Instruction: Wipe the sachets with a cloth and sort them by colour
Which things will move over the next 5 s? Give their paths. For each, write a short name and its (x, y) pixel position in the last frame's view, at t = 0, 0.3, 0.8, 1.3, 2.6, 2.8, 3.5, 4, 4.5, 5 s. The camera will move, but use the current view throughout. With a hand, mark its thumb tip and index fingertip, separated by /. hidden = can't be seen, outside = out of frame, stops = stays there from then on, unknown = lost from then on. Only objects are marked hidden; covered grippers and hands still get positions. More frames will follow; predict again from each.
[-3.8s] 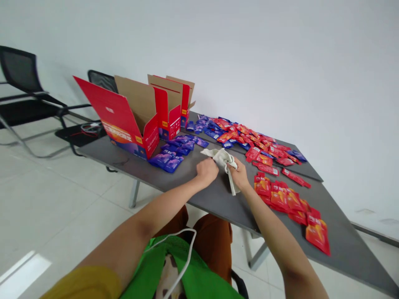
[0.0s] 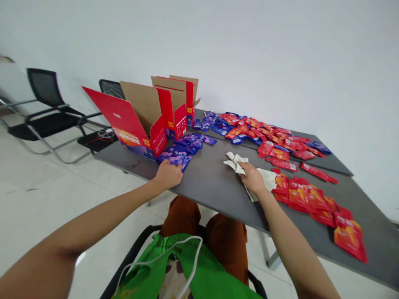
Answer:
white cloth: (241, 168) (240, 168) (242, 166) (241, 167) (224, 186) (224, 186) (227, 169) (216, 163) (218, 159) (215, 156)
red sachet: hidden hidden hidden (236, 132) (216, 168) stops
left hand: (180, 170)/(179, 169) (176, 145)/(178, 144) (220, 136)/(216, 137) (230, 143)/(233, 136) (226, 166)/(228, 162) (228, 160)/(226, 150) (215, 185)/(212, 176) (214, 180)/(213, 177) stops
right hand: (242, 173)/(236, 163) (242, 174)/(235, 163) (243, 175)/(234, 164) (242, 176)/(234, 164) (224, 191)/(219, 178) (223, 189)/(218, 176) (229, 165)/(231, 158) (215, 163)/(211, 159) (220, 158)/(211, 153) (215, 158)/(214, 154)

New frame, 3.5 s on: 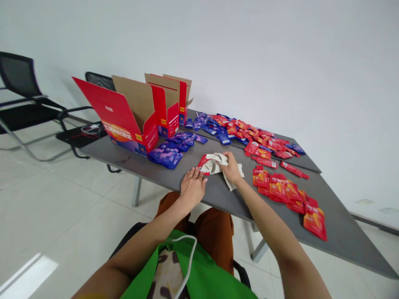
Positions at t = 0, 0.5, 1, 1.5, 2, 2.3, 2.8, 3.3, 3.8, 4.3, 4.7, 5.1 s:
white cloth: (216, 164) (207, 159) (208, 155) (206, 153) (206, 159) (201, 165) (206, 156) (206, 156) (203, 169) (214, 157) (215, 160) (204, 170)
red sachet: (203, 164) (204, 166) (205, 165) (204, 164) (204, 168) (206, 162) (204, 167) (204, 165) (207, 157) (205, 160) (203, 165) (210, 157)
left hand: (206, 178)/(202, 171) (204, 174)/(203, 172) (204, 176)/(202, 172) (203, 175)/(202, 172) (203, 176)/(203, 172) (204, 176)/(203, 173) (203, 176)/(202, 171) (204, 179)/(202, 172) (204, 178)/(201, 180) (210, 171)/(204, 168) (200, 165)/(200, 167) (198, 172)/(196, 168)
right hand: (218, 161)/(220, 154) (205, 159)/(202, 155) (210, 153)/(203, 149) (206, 155)/(205, 152) (209, 156)/(204, 152) (203, 169)/(197, 164) (208, 157)/(205, 155) (207, 158)/(203, 154) (201, 173)/(195, 168) (210, 157)/(211, 148) (212, 155)/(211, 154) (201, 175)/(200, 165)

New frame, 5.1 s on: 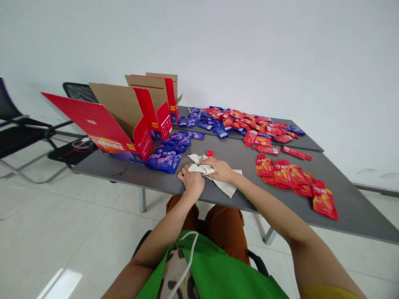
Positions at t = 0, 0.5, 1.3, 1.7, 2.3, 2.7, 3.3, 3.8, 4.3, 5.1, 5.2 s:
white cloth: (206, 169) (214, 147) (210, 152) (207, 160) (211, 168) (214, 156) (213, 159) (212, 159) (214, 154) (214, 169) (206, 173)
red sachet: (209, 155) (210, 164) (210, 167) (208, 170) (213, 156) (209, 167) (208, 170) (209, 170) (209, 167) (200, 166) (208, 157)
left hand: (199, 173)/(197, 169) (198, 172)/(201, 171) (199, 171)/(200, 172) (198, 171)/(198, 172) (200, 172)/(200, 170) (202, 171)/(203, 171) (201, 173)/(203, 170) (200, 174)/(201, 170) (201, 174)/(201, 168) (196, 164)/(198, 163) (199, 164)/(200, 166)
right hand: (203, 175)/(200, 166) (213, 151)/(212, 148) (208, 154)/(210, 152) (213, 166)/(204, 165) (219, 176)/(205, 172) (218, 160)/(209, 156) (216, 165)/(206, 159) (213, 164)/(207, 156) (213, 158)/(210, 153) (214, 171)/(206, 163) (207, 177)/(196, 170)

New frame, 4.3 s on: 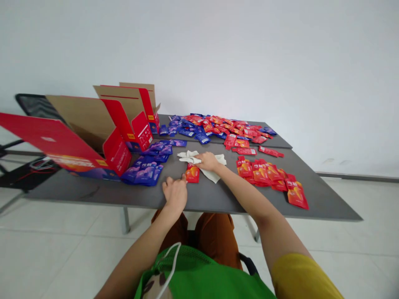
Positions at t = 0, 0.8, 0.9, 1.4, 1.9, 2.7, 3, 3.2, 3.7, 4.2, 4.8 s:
white cloth: (196, 160) (195, 176) (188, 181) (198, 171) (190, 175) (178, 180) (190, 181) (195, 180) (208, 181) (199, 180) (198, 175)
red sachet: (193, 174) (183, 174) (190, 164) (175, 177) (213, 146) (253, 167) (250, 168) (250, 168) (250, 168) (250, 168) hidden
blue sachet: hidden hidden hidden hidden hidden hidden hidden hidden hidden (199, 147) (200, 156)
left hand: (184, 182)/(184, 176) (178, 173)/(181, 171) (181, 172)/(182, 174) (166, 176)/(171, 176) (213, 155)/(212, 154) (250, 161)/(246, 160) (198, 134)/(199, 138) (193, 124)/(193, 127) (210, 143)/(206, 140) (194, 156)/(198, 152) (191, 186)/(195, 185)
right hand: (195, 164)/(193, 159) (195, 178)/(187, 171) (190, 184)/(177, 179) (197, 174)/(191, 166) unknown

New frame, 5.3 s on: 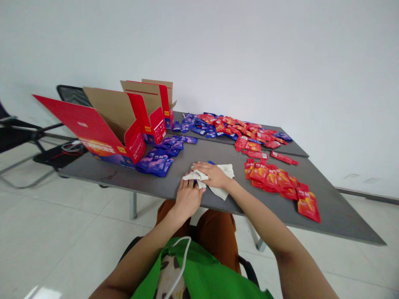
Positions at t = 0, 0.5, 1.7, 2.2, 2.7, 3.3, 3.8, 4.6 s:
white cloth: (206, 178) (213, 163) (207, 172) (208, 171) (211, 178) (220, 166) (201, 168) (215, 164)
blue sachet: (210, 164) (201, 173) (198, 176) (198, 176) (196, 180) (201, 169) (190, 176) (199, 175)
left hand: (203, 187)/(199, 180) (199, 186)/(196, 180) (198, 189)/(198, 182) (199, 187)/(197, 179) (199, 188)/(196, 180) (197, 180)/(194, 173) (190, 172)/(192, 175) (192, 179)/(196, 180)
right hand: (199, 182)/(191, 170) (213, 158)/(211, 150) (199, 162)/(198, 160) (199, 162)/(199, 160) (199, 173)/(198, 169) (208, 159)/(209, 156) (195, 161)/(194, 155) (208, 158)/(208, 152)

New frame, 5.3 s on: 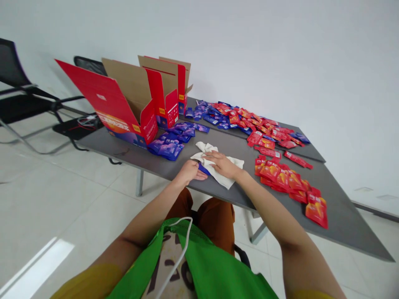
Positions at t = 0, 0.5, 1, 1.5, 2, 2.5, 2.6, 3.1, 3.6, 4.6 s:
white cloth: (215, 166) (222, 159) (223, 164) (223, 167) (224, 170) (223, 172) (223, 171) (229, 170) (223, 167) (225, 156)
blue sachet: (202, 169) (197, 165) (164, 140) (171, 140) hidden hidden hidden hidden hidden hidden
blue sachet: hidden hidden hidden hidden hidden (224, 123) (223, 123) (225, 141) (212, 149) (213, 157)
left hand: (201, 166)/(205, 167) (188, 167)/(191, 172) (166, 137)/(165, 143) (166, 136)/(164, 138) (210, 127)/(209, 130) (224, 124)/(219, 121) (222, 125)/(219, 123) (220, 139)/(221, 140) (210, 172)/(214, 168) (215, 165)/(210, 167)
right hand: (211, 164)/(202, 158) (218, 158)/(211, 151) (217, 161)/(210, 155) (219, 166)/(211, 160) (218, 167)/(210, 160) (219, 168)/(212, 160) (218, 168)/(212, 160) (228, 163)/(218, 157) (219, 163)/(213, 153) (223, 145)/(215, 141)

